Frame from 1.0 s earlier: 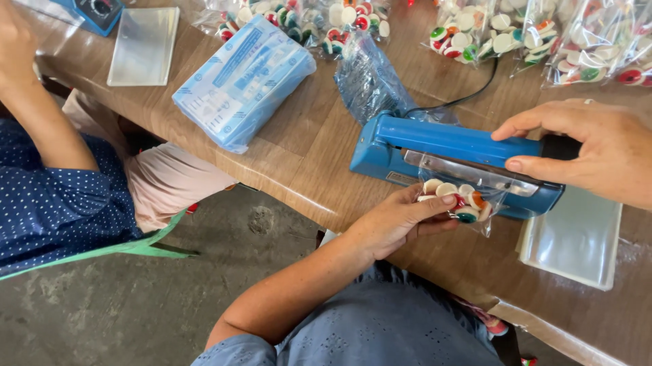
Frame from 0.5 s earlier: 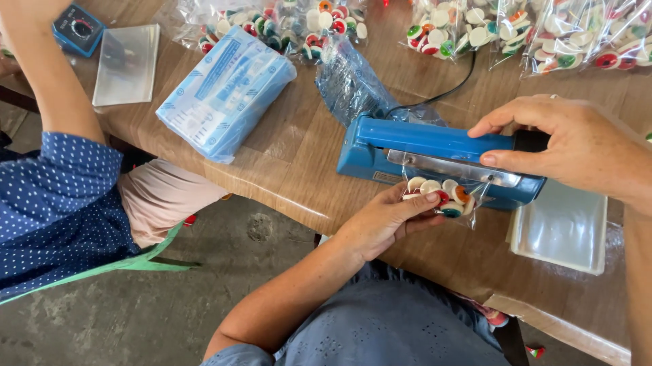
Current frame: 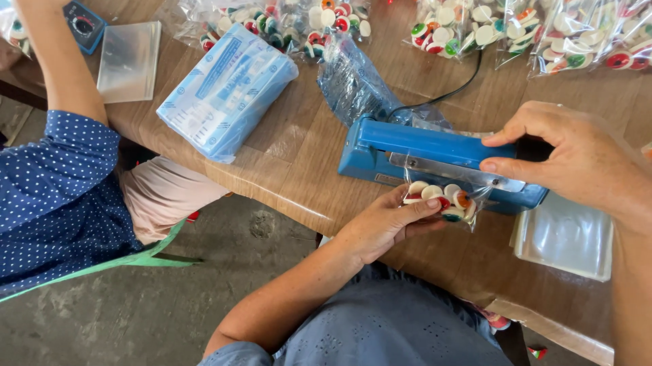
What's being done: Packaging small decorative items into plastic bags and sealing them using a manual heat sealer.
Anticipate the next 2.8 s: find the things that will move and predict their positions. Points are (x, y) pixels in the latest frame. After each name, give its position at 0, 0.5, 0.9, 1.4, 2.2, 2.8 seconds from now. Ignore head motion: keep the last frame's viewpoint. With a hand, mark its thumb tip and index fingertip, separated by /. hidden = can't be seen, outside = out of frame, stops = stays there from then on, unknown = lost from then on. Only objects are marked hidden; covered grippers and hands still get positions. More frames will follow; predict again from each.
blue heat sealer lever with black handle: (455, 145) (455, 148) (457, 148) (452, 146) (452, 147) (494, 139)
right hand: (490, 168)/(489, 147) (489, 166)/(492, 144) (489, 167)/(495, 147) (493, 168)/(497, 153) (493, 166)/(500, 151) (561, 167)/(526, 120)

